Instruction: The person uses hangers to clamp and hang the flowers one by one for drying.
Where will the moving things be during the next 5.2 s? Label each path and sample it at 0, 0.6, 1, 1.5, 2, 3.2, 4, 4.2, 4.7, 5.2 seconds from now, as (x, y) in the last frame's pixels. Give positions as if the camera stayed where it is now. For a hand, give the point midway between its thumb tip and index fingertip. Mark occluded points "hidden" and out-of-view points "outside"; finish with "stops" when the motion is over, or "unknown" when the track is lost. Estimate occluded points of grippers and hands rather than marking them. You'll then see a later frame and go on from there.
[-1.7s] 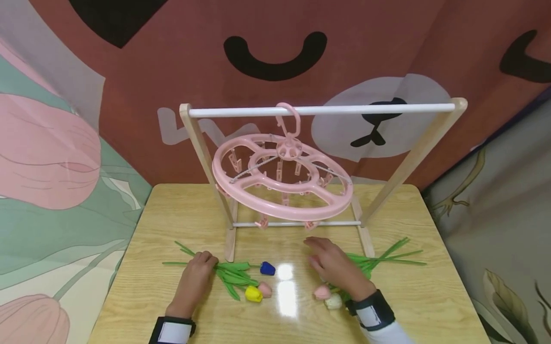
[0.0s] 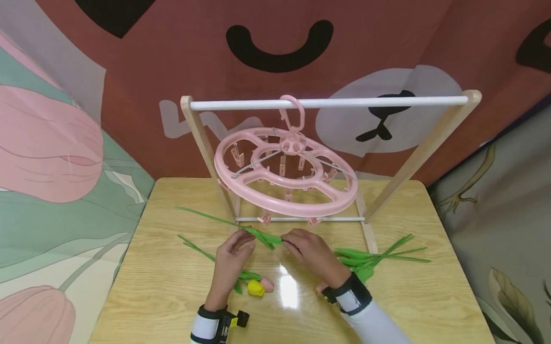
dark blue tulip: (243, 227) (240, 225) (239, 225) (244, 217) (245, 211) (247, 205) (243, 219) (246, 212) stops
left hand: (255, 237) (262, 232) (261, 233) (267, 228) (268, 222) (269, 216) (266, 227) (253, 231) (227, 250) (218, 264)
right hand: (283, 244) (277, 234) (278, 221) (268, 207) (275, 210) (274, 208) (284, 224) (291, 224) (300, 227) (306, 233)

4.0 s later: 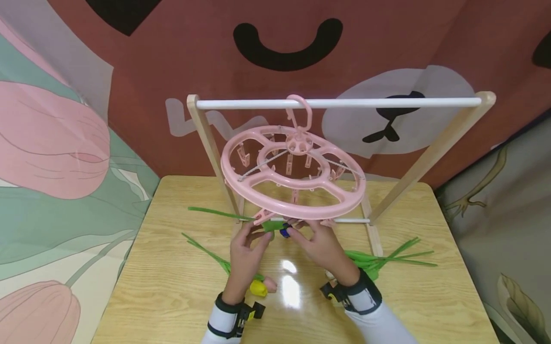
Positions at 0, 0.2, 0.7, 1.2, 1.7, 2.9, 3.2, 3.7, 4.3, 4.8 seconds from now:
pale pink tulip: (226, 263) (226, 263) (226, 263) (226, 263) (228, 266) (261, 255) (273, 259) (270, 261) (268, 255) (263, 246)
left hand: (270, 227) (258, 231) (231, 249) (221, 263) (225, 264) (256, 257) (275, 266) (289, 271) (287, 257) (280, 253)
right hand: (289, 225) (296, 225) (305, 228) (310, 234) (308, 242) (302, 263) (310, 265) (309, 274) (307, 266) (332, 232)

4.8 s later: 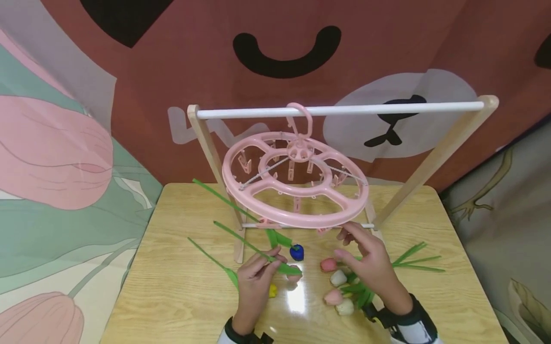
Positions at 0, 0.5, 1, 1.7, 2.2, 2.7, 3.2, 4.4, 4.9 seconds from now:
pale pink tulip: (265, 255) (267, 243) (269, 237) (273, 229) (278, 236) (302, 244) stops
yellow tulip: (229, 270) (229, 270) (229, 270) (229, 270) (229, 270) (229, 270) (229, 270) (243, 275) (269, 274)
left hand: (283, 260) (283, 250) (286, 240) (297, 235) (297, 237) (270, 252) (231, 251) (241, 270) (267, 270)
right hand: (335, 238) (318, 225) (309, 231) (306, 229) (304, 229) (326, 231) (339, 233) (318, 256) (310, 267)

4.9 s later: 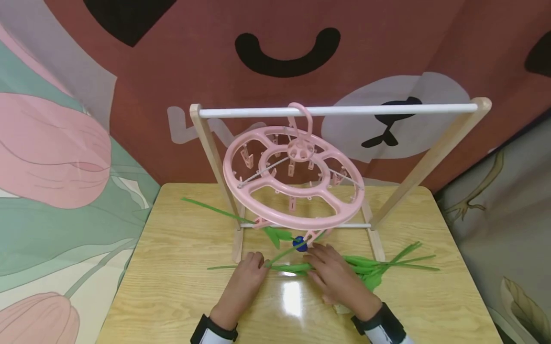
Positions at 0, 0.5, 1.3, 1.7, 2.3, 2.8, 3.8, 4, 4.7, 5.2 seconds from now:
pink round clip hanger: (294, 175) (294, 175) (294, 175) (294, 175) (294, 175) (294, 174) (311, 176) (311, 177) (306, 176) (305, 176)
yellow tulip: (272, 268) (289, 262) (298, 258) (300, 255) (299, 261) (303, 269) (313, 270) (314, 263) (315, 243) (314, 244)
left hand: (266, 269) (277, 266) (307, 286) (315, 270) (313, 269) (319, 276) (325, 275) (325, 269) (320, 250) (324, 250)
right hand: (308, 266) (317, 268) (329, 269) (328, 274) (349, 242) (342, 206) (350, 227) (346, 230) (329, 237) (324, 240)

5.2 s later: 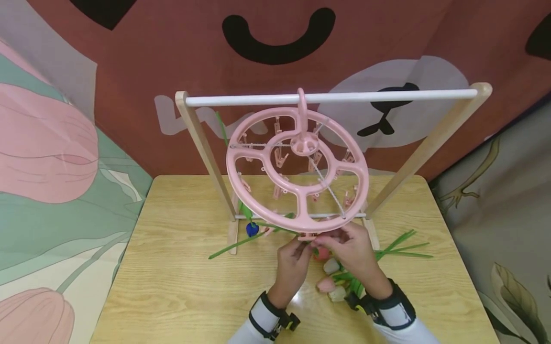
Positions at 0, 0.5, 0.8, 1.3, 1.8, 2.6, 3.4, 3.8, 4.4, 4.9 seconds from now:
yellow tulip: (306, 240) (301, 236) (295, 236) (311, 235) stops
deep pink tulip: (379, 253) (379, 253) (379, 253) (379, 253) (379, 253) (375, 253) (380, 242) (374, 238) (366, 234) (357, 228)
left hand: (318, 242) (316, 238) (308, 235) (300, 234) (291, 243) (305, 264) (339, 263) (344, 254) (335, 248) (329, 246)
right hand: (319, 233) (317, 232) (323, 236) (371, 231) (389, 243) (382, 252) (386, 244) (370, 241) (357, 240) (371, 233)

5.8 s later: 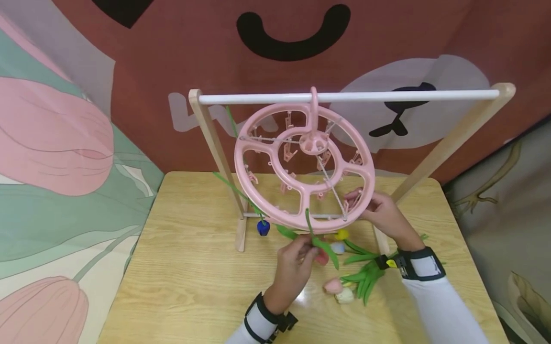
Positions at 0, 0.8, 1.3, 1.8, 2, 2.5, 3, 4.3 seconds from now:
pink round clip hanger: (306, 165) (315, 166) (325, 166) (320, 167) (318, 167) (316, 167) (317, 166) (310, 160)
deep pink tulip: (313, 238) (304, 235) (310, 240) (319, 239) (323, 241) (319, 239) (319, 240) (327, 229)
left hand: (322, 245) (318, 242) (327, 246) (333, 242) (335, 242) (333, 244) (333, 242) (300, 243)
right hand: (351, 203) (359, 208) (357, 222) (346, 230) (341, 231) (337, 234) (335, 236) (399, 233)

